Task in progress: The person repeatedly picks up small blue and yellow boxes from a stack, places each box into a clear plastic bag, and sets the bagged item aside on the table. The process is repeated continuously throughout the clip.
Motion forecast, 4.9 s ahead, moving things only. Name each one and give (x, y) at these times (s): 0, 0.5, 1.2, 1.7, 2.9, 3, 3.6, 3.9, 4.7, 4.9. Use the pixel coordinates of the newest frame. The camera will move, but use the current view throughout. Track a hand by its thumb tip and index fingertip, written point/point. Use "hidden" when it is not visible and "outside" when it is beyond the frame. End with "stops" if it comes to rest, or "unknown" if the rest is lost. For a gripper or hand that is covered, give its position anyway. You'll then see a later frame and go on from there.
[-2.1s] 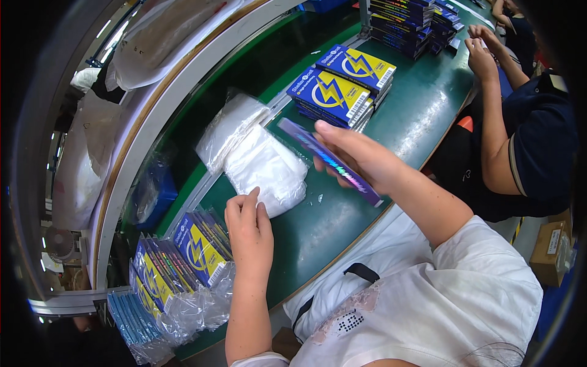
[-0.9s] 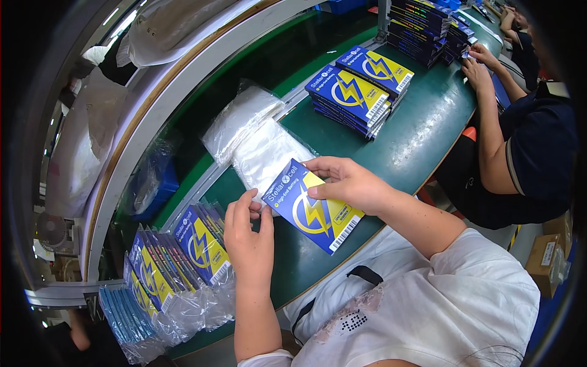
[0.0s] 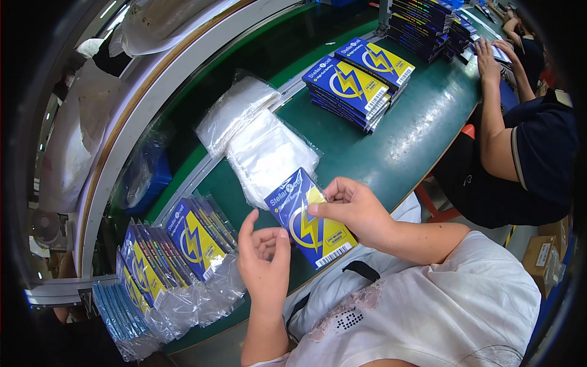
blue and yellow battery box: (310, 218) (258, 227) (186, 218) (189, 236) (189, 236) (189, 236) (189, 236) (189, 236) hidden hidden
blue and yellow battery box: (347, 84) (347, 84) (347, 84) (341, 87) (314, 199) (312, 197) (293, 151) (332, 194) (183, 240) (183, 240)
clear plastic bag: (278, 172) (247, 220) (186, 216) (195, 245) (195, 245) (195, 245) (195, 245) (195, 245) hidden hidden
clear plastic bag: hidden hidden (274, 158) (274, 158) (269, 158) (268, 158) (297, 163) (332, 210) (189, 249) (189, 249)
left hand: (279, 230)/(269, 215) (271, 251)/(266, 224) (221, 262)/(180, 227) (268, 217)/(264, 193) (274, 204)/(271, 188) (277, 206)/(273, 189) (306, 227)/(318, 204) (282, 219)/(313, 200) (273, 228)/(249, 193) (276, 209)/(280, 188)
right hand: (311, 208)/(316, 204) (311, 252)/(275, 205) (313, 220)/(298, 182) (328, 110)/(328, 83) (313, 184)/(308, 175) (312, 183)/(310, 175) (325, 214)/(310, 180) (323, 239)/(304, 237) (353, 68)/(366, 36) (354, 85)/(351, 54)

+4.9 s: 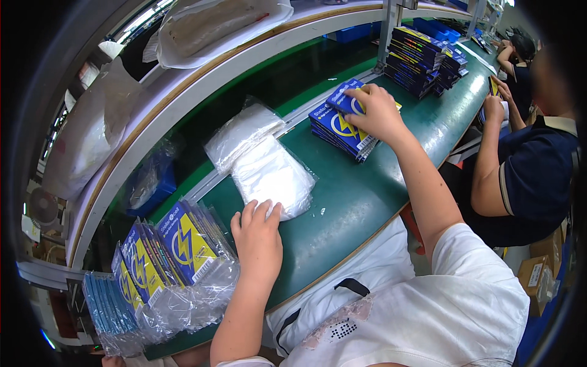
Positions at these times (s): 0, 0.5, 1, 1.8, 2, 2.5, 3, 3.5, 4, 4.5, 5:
blue and yellow battery box: (360, 102) (339, 186) (314, 216) (290, 203) (280, 209) (335, 203) (189, 223) (183, 241) stops
blue and yellow battery box: (340, 126) (340, 126) (340, 126) (340, 126) (340, 126) (340, 126) (340, 126) (341, 118) (336, 138) (333, 228) (303, 246)
clear plastic bag: (272, 178) (271, 179) (269, 175) (269, 172) (247, 181) (332, 213) (191, 229) (190, 249) stops
left hand: (273, 226)/(278, 207) (266, 206)/(265, 194) (260, 208)/(259, 201) (254, 208)/(244, 198) (261, 212)/(259, 197) (293, 234)/(313, 218) (206, 252)/(176, 222) (294, 230)/(292, 212) (275, 210)/(274, 196) (282, 234)/(285, 222) (269, 217)/(271, 211)
right hand: (349, 119)/(348, 91) (333, 164)/(315, 181) (312, 203)/(296, 193) (296, 196)/(297, 198) (285, 215)/(284, 202) (337, 193)/(321, 186) (305, 246)/(286, 232) (342, 131)/(344, 108) (328, 153)/(339, 124) (339, 210)/(321, 206) (307, 229)/(284, 221)

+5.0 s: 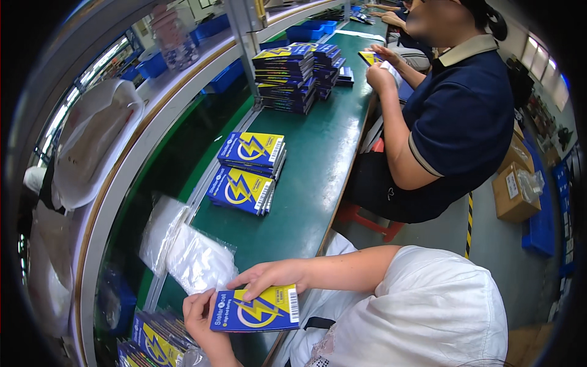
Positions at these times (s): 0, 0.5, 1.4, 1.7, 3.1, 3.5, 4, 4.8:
blue and yellow battery box: (256, 308) (249, 292) (224, 240) (259, 272) (157, 349) stops
blue and yellow battery box: (240, 188) (240, 188) (240, 188) (240, 188) (235, 217) (255, 302) (245, 282) (202, 263)
clear plastic bag: (201, 263) (200, 260) (223, 251) (257, 276) (164, 355) stops
clear plastic bag: hidden hidden hidden (197, 268) (200, 262) (199, 258) (195, 261) (209, 261)
left hand: (214, 297)/(213, 291) (214, 303)/(208, 298) (239, 303)/(238, 280) (238, 306)/(231, 277) (212, 293)/(207, 282) (211, 287)/(207, 280) (210, 294)/(204, 286) (227, 294)/(235, 277)
right hand: (245, 297)/(229, 294) (241, 284)/(227, 267) (252, 278)/(233, 259) (272, 352)/(250, 349) (237, 240)/(227, 190) (246, 289)/(226, 282) (235, 272)/(230, 261) (242, 289)/(210, 239)

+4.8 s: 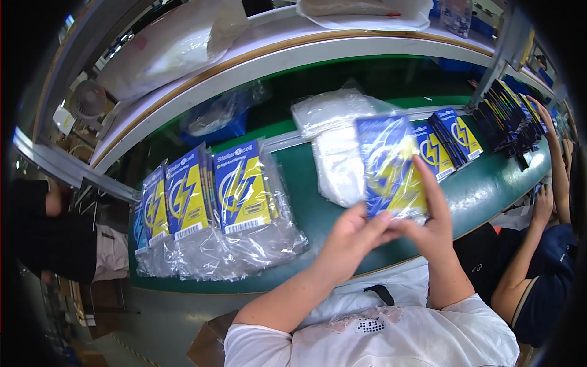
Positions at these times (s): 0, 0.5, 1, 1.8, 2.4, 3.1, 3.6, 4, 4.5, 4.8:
blue and yellow battery box: (392, 167) (391, 203) (248, 176) (239, 181) stops
blue and yellow battery box: (431, 151) (431, 151) (431, 151) (415, 163) (399, 222) (387, 225) (393, 227) (388, 222) (376, 221) (368, 236)
clear plastic bag: (392, 172) (385, 211) (251, 188) (243, 192) stops
clear plastic bag: hidden (360, 163) (360, 163) (358, 163) (359, 161) (351, 162) (350, 164) (349, 161) (356, 164) (341, 176)
left hand: (380, 208)/(391, 202) (362, 230)/(363, 195) (275, 197)/(257, 172) (336, 201)/(345, 191) (343, 190)/(346, 182) (340, 190)/(342, 183) (341, 197)/(345, 184) (348, 201)/(354, 190) (334, 195)/(334, 193) (347, 195)/(356, 186)
right hand: (391, 215)/(418, 159) (364, 288)/(352, 268) (370, 236)/(364, 225) (405, 182)/(426, 153) (411, 213)/(396, 187) (396, 216)/(382, 189) (399, 222)/(386, 188) (392, 213)/(390, 189) (386, 216)/(387, 192) (373, 233)/(371, 208)

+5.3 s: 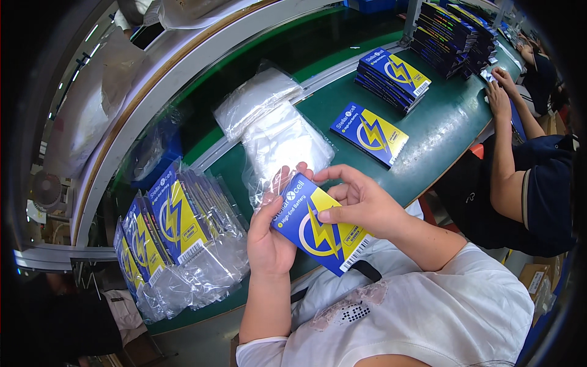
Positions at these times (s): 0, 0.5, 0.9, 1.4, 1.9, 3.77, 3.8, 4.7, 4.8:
blue and yellow battery box: (321, 223) (317, 221) (333, 244) (335, 244) (329, 236) (161, 199) (171, 192) (167, 206) (167, 206)
clear plastic bag: (277, 174) (279, 173) (297, 190) (300, 186) (285, 191) (161, 197) (172, 195) (172, 217) (172, 217)
left hand: (279, 199)/(287, 168) (277, 199)/(287, 179) (301, 212)/(313, 196) (289, 209)/(313, 197) (273, 207)/(301, 185) (188, 234)/(153, 205) (192, 228)/(163, 199) (296, 190)/(302, 174) (292, 186)/(299, 170)
right hand: (322, 215)/(312, 179) (320, 218)/(308, 176) (324, 184)/(321, 186) (330, 189)/(330, 188) (335, 225)/(326, 211) (348, 208)/(336, 190) (350, 204)/(338, 188) (356, 151)/(364, 118) (357, 152)/(365, 117)

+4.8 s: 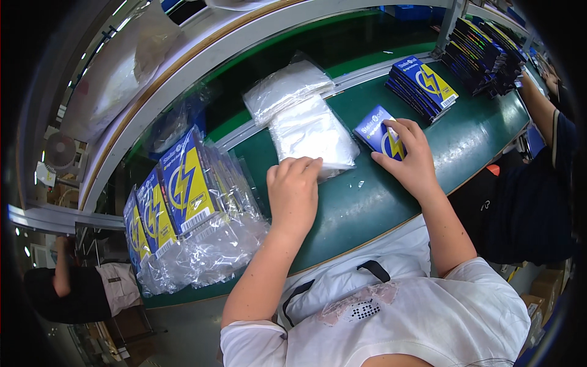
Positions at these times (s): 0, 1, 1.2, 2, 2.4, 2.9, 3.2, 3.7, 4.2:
blue and yellow battery box: (385, 136) (356, 196) (353, 183) (316, 178) (436, 187) (116, 214) (144, 205) (134, 233) hidden
blue and yellow battery box: (426, 81) (426, 81) (426, 81) (426, 81) (426, 81) (426, 81) (422, 89) (393, 123) (386, 130)
stack of blue and yellow boxes: (420, 89) (420, 89) (420, 89) (420, 89) (420, 89) (420, 89) (417, 96) (390, 131) (383, 137)
clear plastic bag: (313, 138) (315, 137) (316, 134) (267, 132) (418, 195) (124, 223) (146, 212) (138, 243) hidden
left hand: (312, 178)/(321, 163) (296, 172)/(295, 163) (303, 173)/(307, 163) (292, 165)/(305, 150) (344, 185)/(365, 181) (135, 262)/(98, 231) (155, 228)/(141, 204) (114, 224)/(109, 227) (136, 222)/(123, 228)
right hand: (379, 154)/(390, 120) (350, 182)/(334, 163) (346, 171)/(341, 156) (342, 225)/(342, 157) (396, 197)/(391, 200) (426, 64)/(432, 46) (415, 84)/(422, 89) (385, 121)/(403, 119) (377, 117)/(403, 121)

